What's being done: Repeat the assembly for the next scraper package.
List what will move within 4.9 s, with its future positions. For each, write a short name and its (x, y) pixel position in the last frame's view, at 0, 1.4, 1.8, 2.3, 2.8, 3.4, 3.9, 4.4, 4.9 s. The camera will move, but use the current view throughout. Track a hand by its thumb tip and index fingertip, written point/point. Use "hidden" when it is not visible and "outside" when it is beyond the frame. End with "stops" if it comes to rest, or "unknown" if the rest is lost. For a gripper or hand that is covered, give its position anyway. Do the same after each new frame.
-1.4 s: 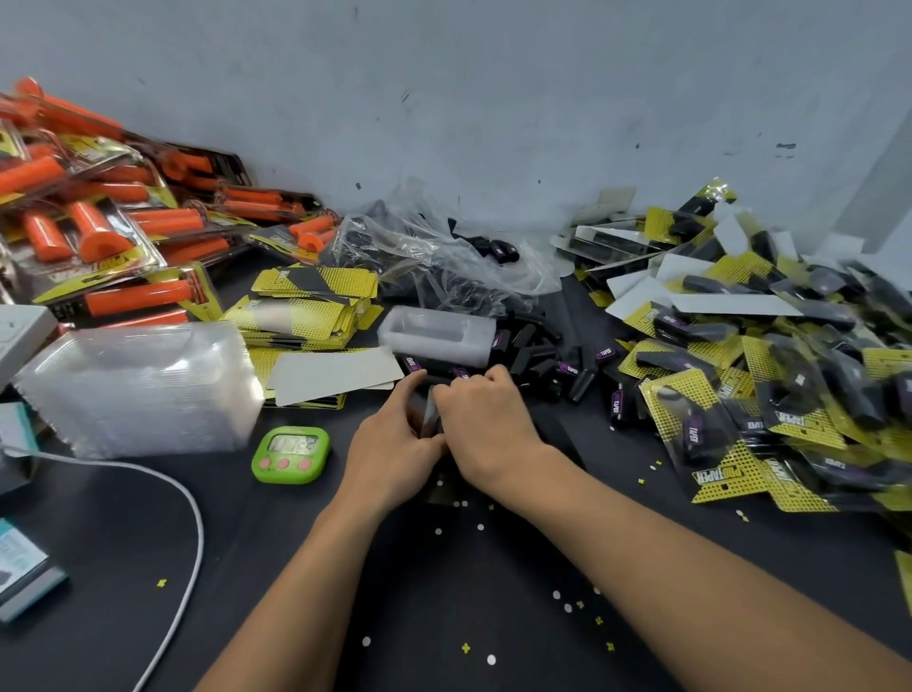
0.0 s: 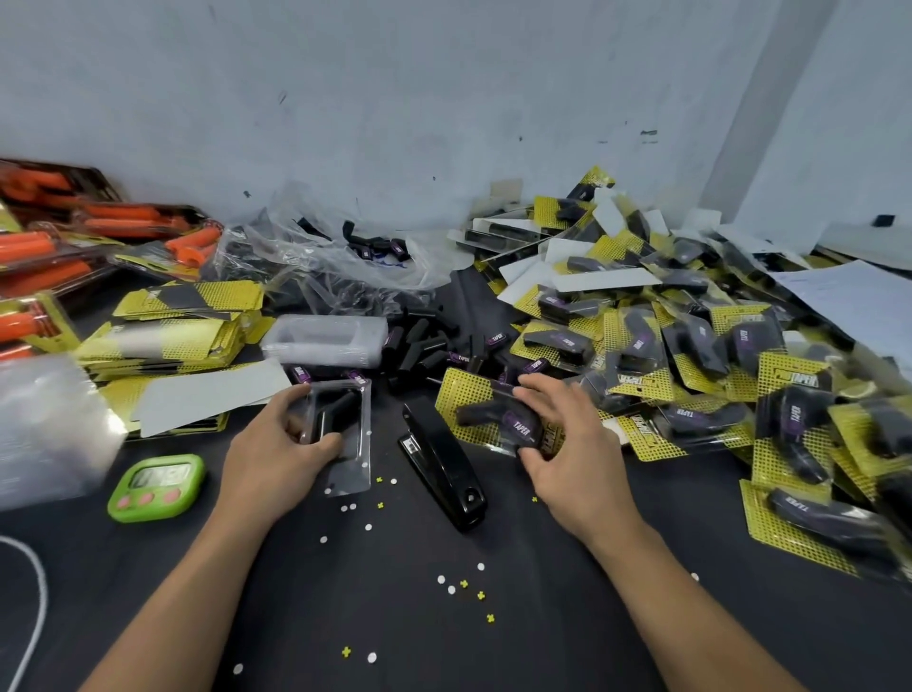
yellow carded scraper package: (499, 415) (577, 320) (573, 325) stops
clear blister shell: (339, 435) (342, 432) (341, 431) (338, 429) (338, 451) (340, 437) (338, 440) (338, 412) (339, 410)
black angled scraper: (333, 411) (337, 410) (336, 409) (329, 418) (329, 424) (330, 431) (333, 427) (333, 407) (336, 405)
yellow backing card with white reverse: hidden hidden hidden hidden hidden (292, 342) (367, 435) (340, 478) (336, 460)
left hand: (335, 433)/(312, 384) (335, 430)/(312, 385) (335, 427)/(310, 384) (286, 402)/(290, 395) (284, 421)/(290, 445) (299, 417)/(314, 418) (322, 421)/(315, 387) (305, 416)/(304, 398) (304, 420)/(312, 408)
right hand: (517, 456)/(518, 383) (599, 371)/(588, 333) (589, 358)/(577, 351) (337, 358)/(315, 365) (261, 385)/(254, 374) (271, 343)/(275, 350) (386, 479)/(352, 426) (356, 580)/(321, 520) (362, 506)/(335, 467)

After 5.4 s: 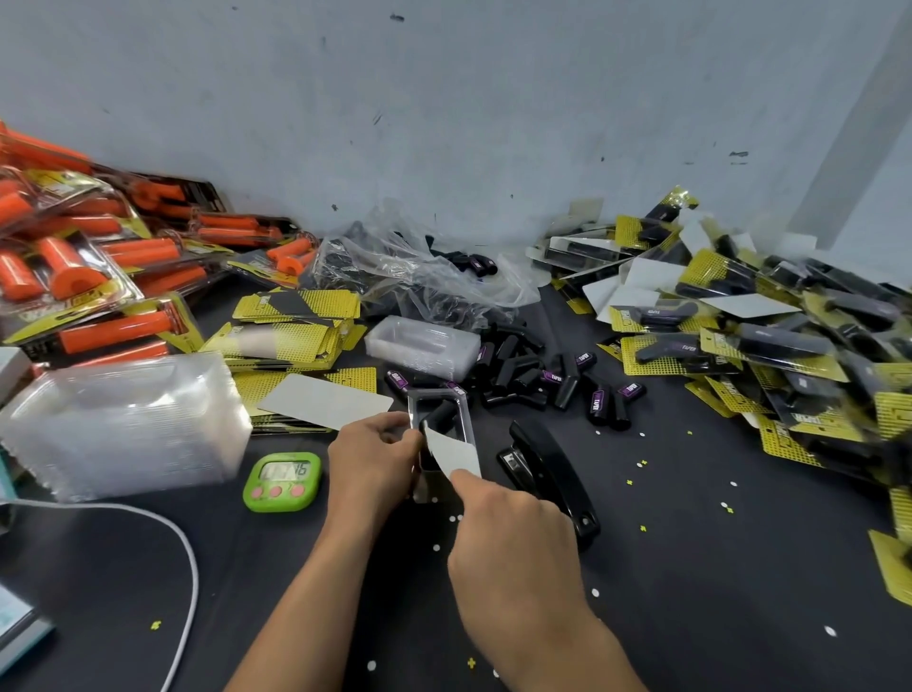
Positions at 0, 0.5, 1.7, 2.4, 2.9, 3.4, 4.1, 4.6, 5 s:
clear blister shell: (440, 424) (441, 410) (438, 413) (452, 415) (443, 406) (436, 420) (447, 437) (452, 424) (446, 402)
black angled scraper: (440, 417) (440, 410) (438, 415) (449, 411) (442, 398) (435, 385) hidden hidden (447, 393)
yellow backing card with white reverse: (455, 459) (448, 475) (456, 494) (457, 509) (451, 486) (447, 470) (450, 452) (452, 424) (439, 400)
left hand: (412, 428)/(412, 417) (407, 434)/(420, 421) (421, 438)/(423, 433) (418, 434)/(421, 407) (429, 443)/(425, 411) (407, 432)/(417, 408) (431, 470)/(440, 391) (441, 467)/(448, 402) (446, 410)/(448, 405)
right hand: (482, 506)/(460, 501) (420, 530)/(427, 468) (451, 480)/(429, 444) (466, 474)/(498, 407) (464, 438)/(477, 460) (453, 462)/(464, 444) (450, 453)/(464, 441) (470, 449)/(470, 433) (443, 461)/(444, 459)

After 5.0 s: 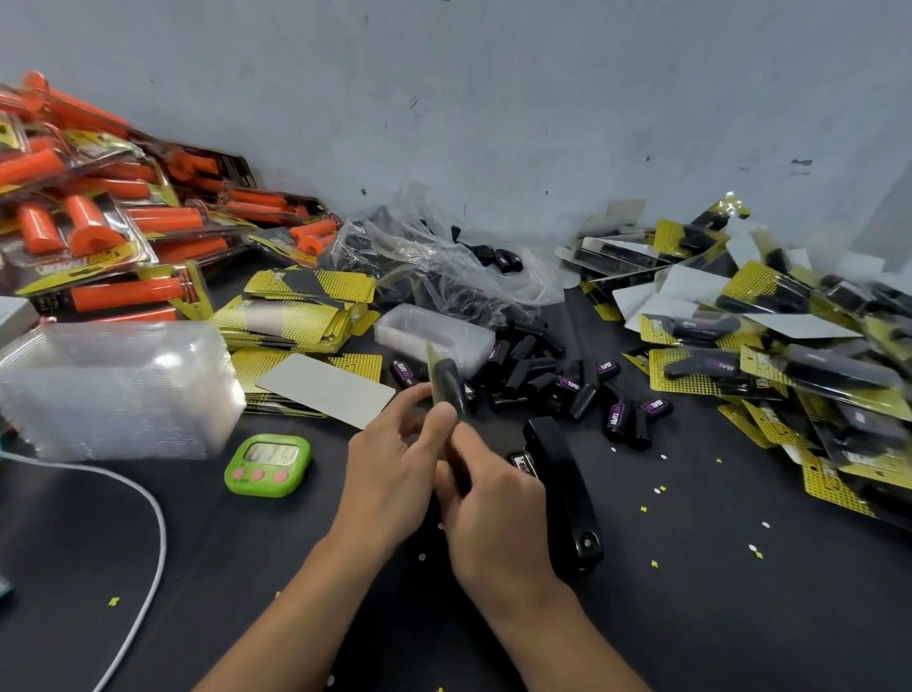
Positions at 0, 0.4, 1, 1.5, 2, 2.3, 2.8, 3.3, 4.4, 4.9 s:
clear blister shell: (446, 395) (413, 418) (412, 421) (405, 399) (425, 394) (433, 397) (439, 401) (440, 416) (438, 412) (473, 399)
black angled scraper: (449, 385) (409, 396) (410, 399) (404, 391) (420, 388) (429, 391) (435, 391) (435, 408) (430, 409) (470, 393)
yellow backing card with white reverse: (439, 392) (419, 418) (417, 423) (406, 399) (430, 393) (439, 395) (443, 399) (443, 419) (445, 411) (476, 399)
black stapler: (564, 492) (564, 492) (524, 480) (499, 472) (474, 474) (475, 474) (480, 459) (542, 479) stops
left hand: (445, 404)/(449, 399) (414, 399)/(429, 390) (412, 409)/(409, 377) (402, 395)/(399, 364) (416, 391)/(426, 359) (424, 397)/(434, 364) (426, 394)/(432, 369) (423, 419)/(440, 386) (377, 374)/(389, 376) (422, 397)/(442, 389)
right hand: (436, 459)/(438, 457) (437, 452)/(466, 447) (496, 433)/(498, 405) (457, 480)/(511, 434) (435, 513)/(459, 445) (436, 506)/(464, 443) (444, 481)/(466, 435) (475, 453)/(481, 411) (482, 460)/(464, 450) (514, 429)/(503, 456)

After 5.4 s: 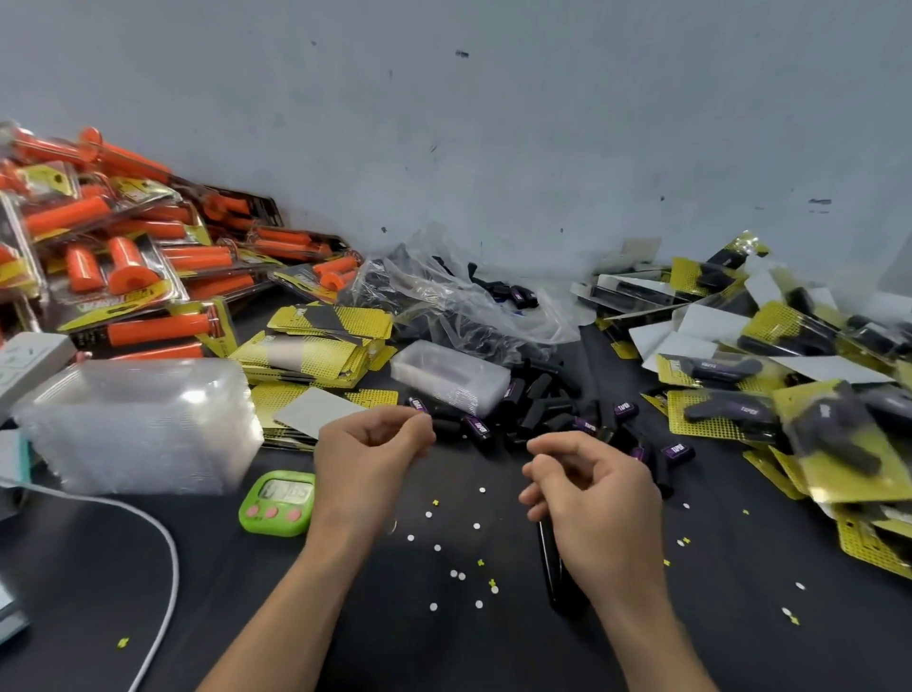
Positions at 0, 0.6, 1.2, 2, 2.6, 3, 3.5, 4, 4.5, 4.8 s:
small stack of clear blister shells: (450, 378) (440, 375) (430, 375) (417, 477) (431, 449) (445, 430) (445, 404) (449, 408) (411, 378) (411, 378)
clear blister shell: hidden hidden hidden hidden hidden hidden (455, 378) (430, 400) (439, 534) (453, 478)
left hand: (428, 421)/(432, 414) (240, 408)/(254, 363) (266, 357)/(266, 335) (396, 433)/(416, 432) (419, 468)/(434, 418) (435, 437)/(446, 408) (454, 461)/(432, 390) (425, 442)/(421, 399) (399, 542)/(392, 524) (428, 458)/(418, 496)
right hand: (541, 460)/(527, 453) (488, 409)/(494, 358) (457, 425)/(478, 386) (370, 548)/(469, 434) (435, 500)/(445, 442) (454, 483)/(457, 435) (469, 460)/(473, 409) (438, 492)/(447, 437) (460, 509)/(479, 520) (474, 479)/(460, 466)

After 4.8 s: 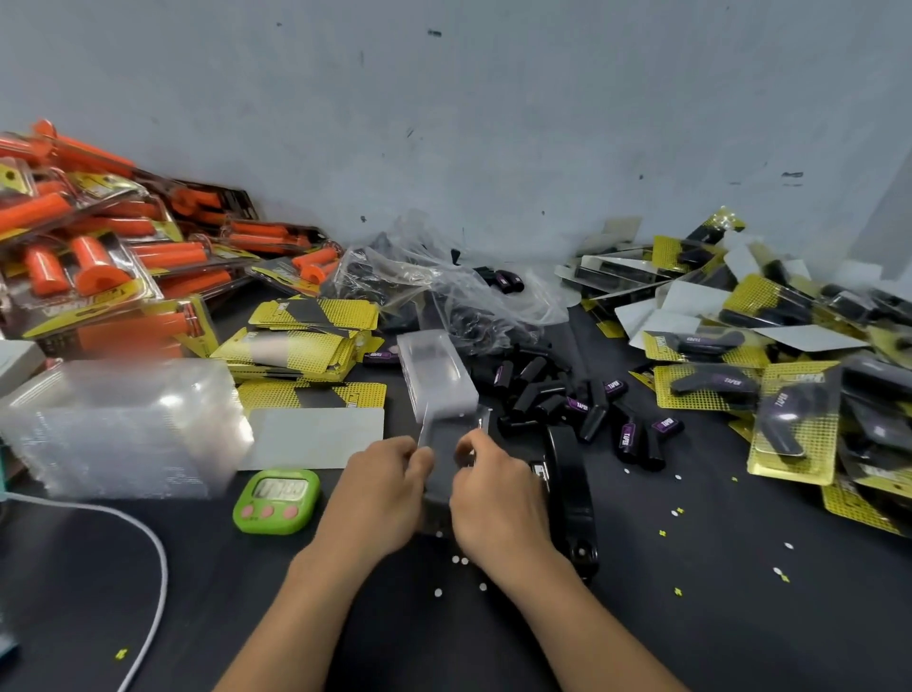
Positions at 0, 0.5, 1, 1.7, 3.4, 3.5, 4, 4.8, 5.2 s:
clear blister shell: (449, 464) (452, 459) (456, 469) (458, 502) hidden hidden (457, 467) (462, 447) (458, 442)
black angled scraper: hidden (508, 377) (506, 345) (449, 451) hidden hidden (453, 444) (459, 439) (454, 434)
yellow backing card with white reverse: (312, 438) (312, 438) (312, 438) (312, 438) (432, 397) (459, 423) (452, 515) (476, 505) (479, 510)
left hand: (423, 446)/(415, 484) (423, 442)/(409, 412) (423, 447)/(416, 410) (434, 454)/(447, 442) (446, 460)/(442, 439) (435, 443)/(426, 424) (425, 451)/(431, 458) (430, 456)/(434, 457) (423, 455)/(431, 455)
right hand: (470, 464)/(455, 452) (538, 385)/(523, 373) (508, 349)/(495, 334) (475, 434)/(432, 447) (482, 440)/(451, 419) (504, 457)/(483, 441) (518, 581)/(483, 567) (481, 596)/(476, 566) (498, 550)/(487, 481)

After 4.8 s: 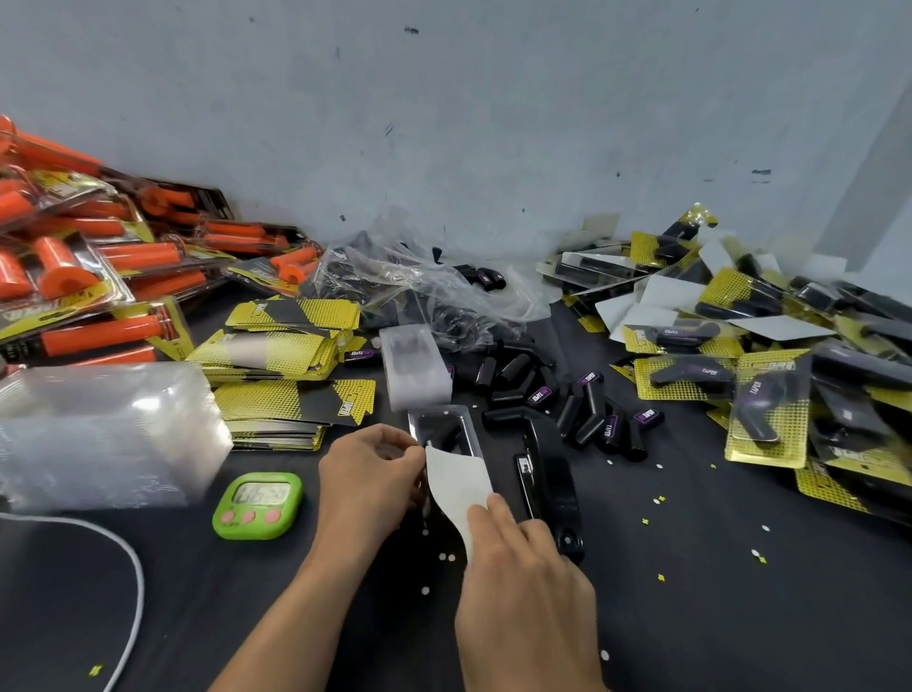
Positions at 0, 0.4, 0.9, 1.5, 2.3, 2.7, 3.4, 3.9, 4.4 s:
yellow backing card with white reverse: (460, 497) (460, 501) (460, 487) (462, 478) (453, 492) (451, 487) (451, 484) (445, 508) (449, 530)
left hand: (414, 452)/(418, 453) (407, 451)/(415, 451) (416, 451)/(417, 448) (417, 454)/(423, 444) (408, 458)/(413, 446) (406, 442)/(422, 432) (418, 469)/(420, 423) (420, 467)/(410, 423) (424, 464)/(417, 413)
right hand: (468, 590)/(463, 559) (484, 543)/(472, 474) (459, 647)/(445, 558) (404, 539)/(422, 455) (437, 538)/(424, 443) (442, 517)/(432, 442) (441, 506)/(441, 437) (425, 490)/(430, 456) (431, 493)/(415, 435)

